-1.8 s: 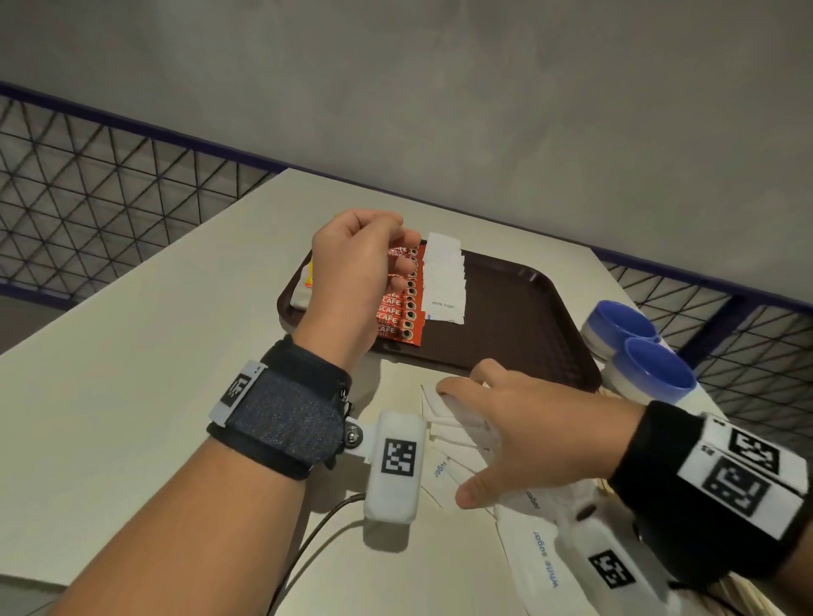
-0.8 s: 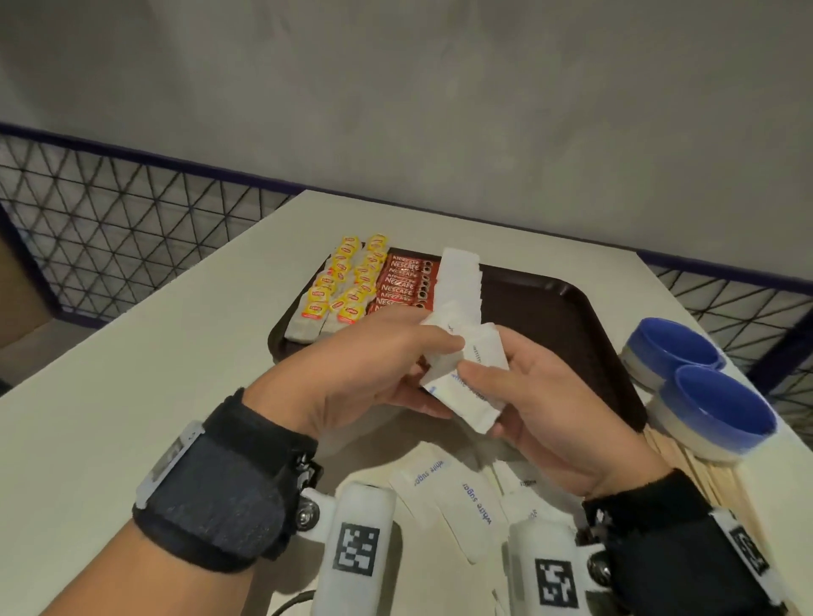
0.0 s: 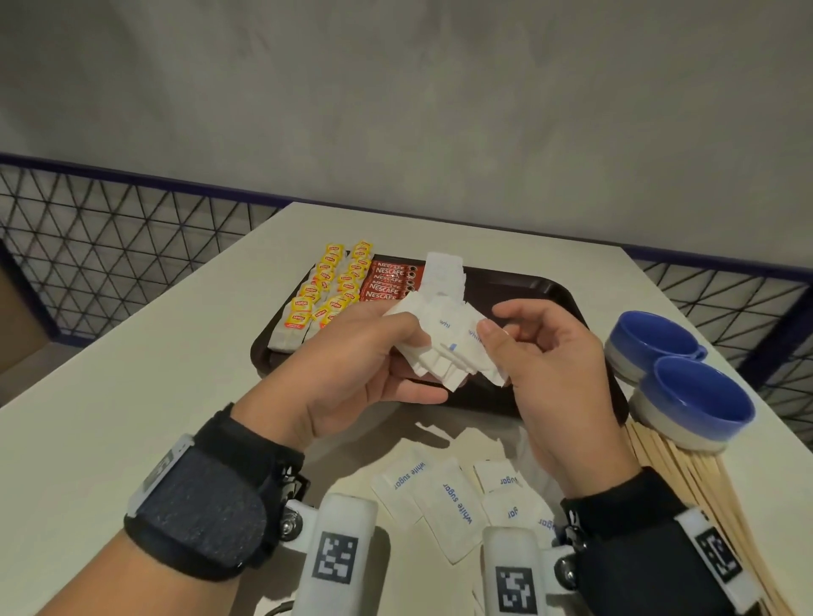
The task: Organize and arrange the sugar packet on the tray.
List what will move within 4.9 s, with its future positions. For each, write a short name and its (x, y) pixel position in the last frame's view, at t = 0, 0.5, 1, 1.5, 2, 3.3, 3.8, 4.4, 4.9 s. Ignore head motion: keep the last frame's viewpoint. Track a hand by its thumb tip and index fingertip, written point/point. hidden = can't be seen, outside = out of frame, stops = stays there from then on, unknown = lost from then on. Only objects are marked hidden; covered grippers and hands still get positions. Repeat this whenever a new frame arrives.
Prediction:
bunch of white sugar packets: (445, 339) (435, 319) (427, 360) (434, 358) (436, 317) (429, 365) (428, 365) (361, 288) (368, 290)
white sugar packet: hidden (511, 344) (473, 374) (488, 339) (520, 336) (484, 341) (478, 334) (447, 346) (439, 344)
left hand: (423, 341)/(452, 329) (423, 329)/(432, 314) (437, 362)/(466, 333) (447, 346)/(460, 337) (430, 305)/(441, 321) (437, 283)/(455, 336) (459, 332)/(451, 350) (342, 256)/(347, 256) (349, 260)/(353, 257)
right hand: (485, 323)/(493, 306) (513, 325)/(501, 289) (469, 352)/(456, 321) (496, 323)/(489, 312) (535, 304)/(528, 285) (490, 314)/(479, 328) (491, 330)/(477, 333) (456, 342)/(454, 336) (446, 363)/(452, 310)

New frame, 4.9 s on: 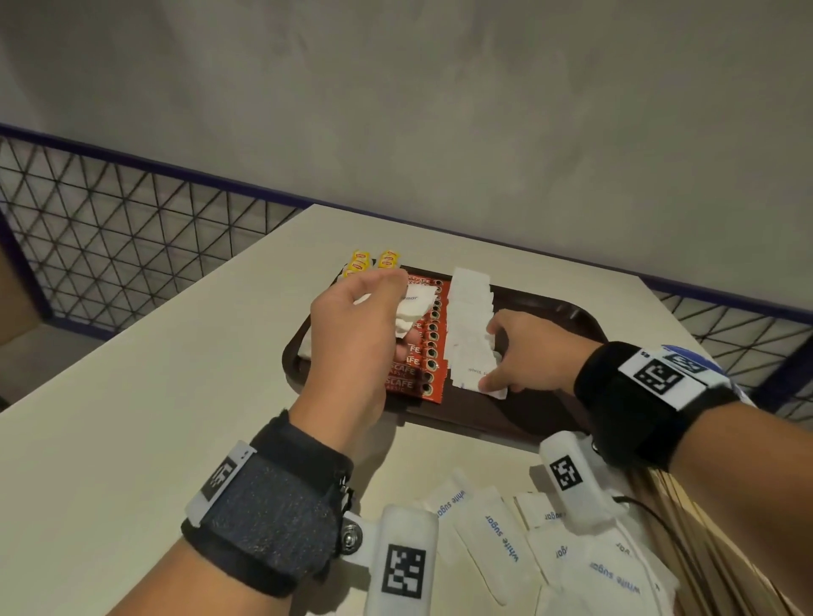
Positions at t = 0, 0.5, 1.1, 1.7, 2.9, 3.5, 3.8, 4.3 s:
bunch of white sugar packets: (414, 306) (417, 303) (447, 317) (488, 356) (490, 389) (492, 385) (493, 387) (487, 381)
white sugar packet: (495, 544) (495, 544) (503, 520) (599, 374) (551, 361) (553, 363) (558, 361) (537, 353)
left hand: (400, 274)/(402, 271) (397, 298)/(408, 275) (458, 319)/(444, 295) (494, 354)/(493, 330) (513, 372)/(525, 360) (523, 361)/(526, 352) (527, 351)/(532, 358) (509, 353)/(515, 343)
right hand: (479, 385)/(485, 330) (457, 469)/(495, 467) (485, 495)/(491, 488) (596, 374)/(602, 367) (544, 360)/(537, 354) (546, 364)/(526, 356) (553, 366)/(541, 348) (548, 357)/(538, 350)

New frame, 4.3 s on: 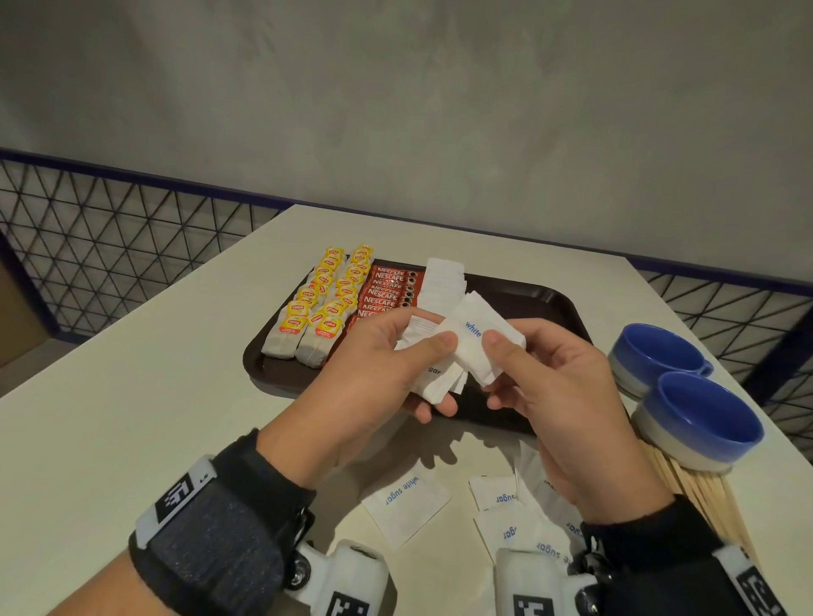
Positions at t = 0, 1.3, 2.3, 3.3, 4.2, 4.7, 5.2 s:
bunch of white sugar packets: (432, 366) (339, 278) (449, 338) (473, 327) (497, 275) (482, 284) (477, 283)
white sugar packet: (480, 335) (430, 373) hidden (434, 383) stops
left hand: (453, 336)/(459, 327) (332, 269)/(340, 252) (425, 328)/(456, 316) (446, 324)/(450, 327) (414, 307)/(417, 298) (401, 304)/(407, 305) (394, 301)/(402, 302)
right hand: (491, 338)/(482, 332) (420, 387)/(442, 338) (456, 347)/(456, 319) (481, 336)/(477, 323) (513, 278)/(510, 269) (484, 300)/(497, 279) (483, 279)/(503, 266)

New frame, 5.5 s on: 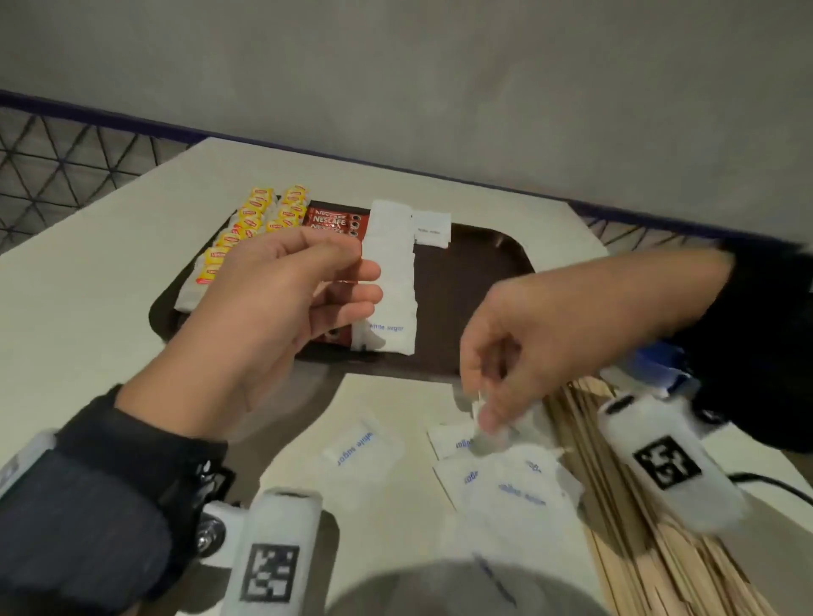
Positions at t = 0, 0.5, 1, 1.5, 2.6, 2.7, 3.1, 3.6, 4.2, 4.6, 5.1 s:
bunch of white sugar packets: (523, 425) (531, 463) (451, 402) (427, 311) (387, 277) (389, 277) (412, 282) (409, 277) (398, 274) (380, 264) (336, 251)
white sugar packet: hidden hidden hidden hidden hidden hidden hidden (476, 271) (448, 275) (448, 277) (483, 184)
left hand: (352, 247)/(360, 248) (359, 248)/(361, 251) (360, 244)/(363, 251) (415, 314)/(447, 305) (401, 281)/(402, 253) (403, 284)/(400, 250) (405, 240)/(426, 252) (409, 269)/(414, 252) (392, 238)/(402, 247) (411, 289)/(408, 252) (358, 255)/(356, 222)
right hand: (472, 430)/(480, 403) (504, 514)/(485, 413) (454, 398)/(432, 340) (442, 303)/(449, 259) (428, 321)/(428, 295) (432, 323)/(435, 291) (446, 301)/(437, 262) (458, 291)/(491, 206) (454, 291)/(458, 253) (455, 286)/(449, 266) (497, 191)/(499, 199)

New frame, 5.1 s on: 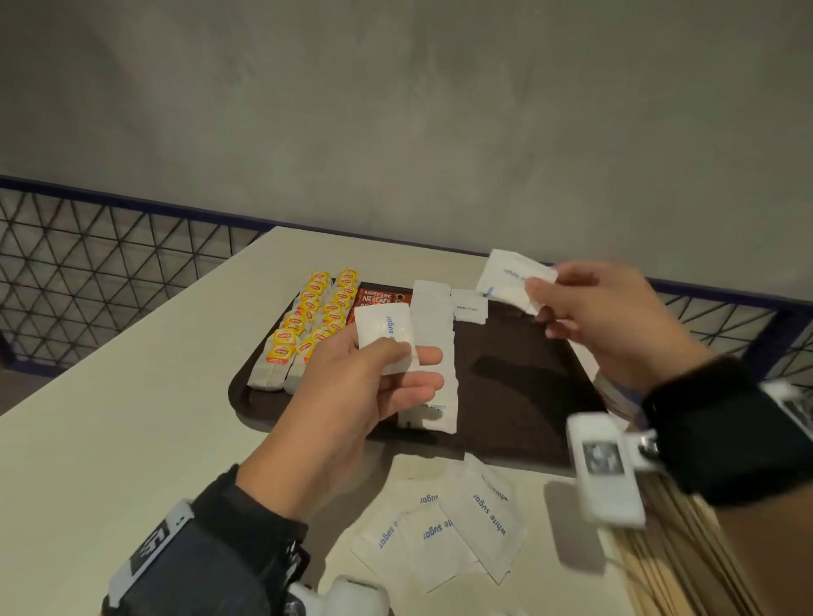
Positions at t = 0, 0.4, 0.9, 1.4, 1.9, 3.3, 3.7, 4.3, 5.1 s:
bunch of white sugar packets: (386, 337) (380, 331) (379, 330) (384, 334) (371, 332) (431, 361) (453, 381) (454, 386) (470, 373)
white sugar packet: (514, 279) (485, 311) (475, 321) (471, 313) stops
white sugar packet: hidden hidden hidden hidden hidden (552, 365) (459, 385) (457, 386) (470, 373)
left hand: (406, 342)/(405, 314) (400, 340)/(405, 313) (398, 340)/(405, 316) (397, 342)/(406, 319) (383, 332)/(389, 332) (417, 346)/(431, 343) (445, 402)/(466, 372) (438, 369)/(457, 363) (443, 371)/(435, 332)
right hand: (528, 284)/(530, 289) (496, 314)/(496, 305) (476, 332)/(490, 310) (469, 322)/(481, 298) (473, 437)/(485, 429) (546, 366)/(518, 344) (461, 388)/(472, 397) (465, 394)/(476, 359) (476, 367)/(466, 354)

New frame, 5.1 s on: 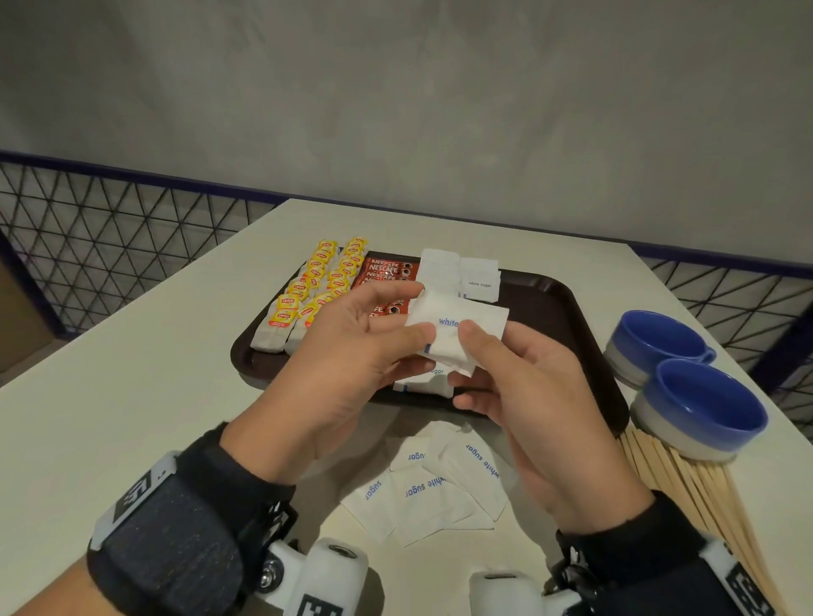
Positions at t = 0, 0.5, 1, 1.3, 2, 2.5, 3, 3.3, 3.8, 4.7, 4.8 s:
bunch of white sugar packets: (456, 330) (457, 326) (455, 330) (473, 313) (490, 294) (478, 295) (476, 290) (480, 291) (471, 301) stops
white sugar packet: (456, 330) (457, 326) (455, 330) (473, 312) (489, 294) (478, 294) (476, 290) (479, 290) (475, 305) (475, 305) hidden
bunch of white sugar packets: outside outside outside outside outside outside outside outside outside (442, 394) (456, 348)
left hand: (433, 330)/(427, 291) (440, 333)/(427, 281) (438, 339)/(430, 286) (442, 341)/(436, 298) (437, 327)/(442, 318) (431, 325)/(435, 317) (422, 322)/(428, 316) (408, 307)/(416, 302) (381, 295)/(386, 291) (398, 297)/(399, 299) (398, 289)/(391, 298)
right hand: (465, 326)/(456, 313) (465, 331)/(464, 322) (475, 329)/(465, 323) (502, 309)/(493, 302) (512, 301)/(503, 291) (478, 309)/(495, 277) (481, 305)/(491, 286) (485, 289)/(498, 278) outside/(441, 555) (443, 397)/(427, 357) (456, 350)/(439, 315)

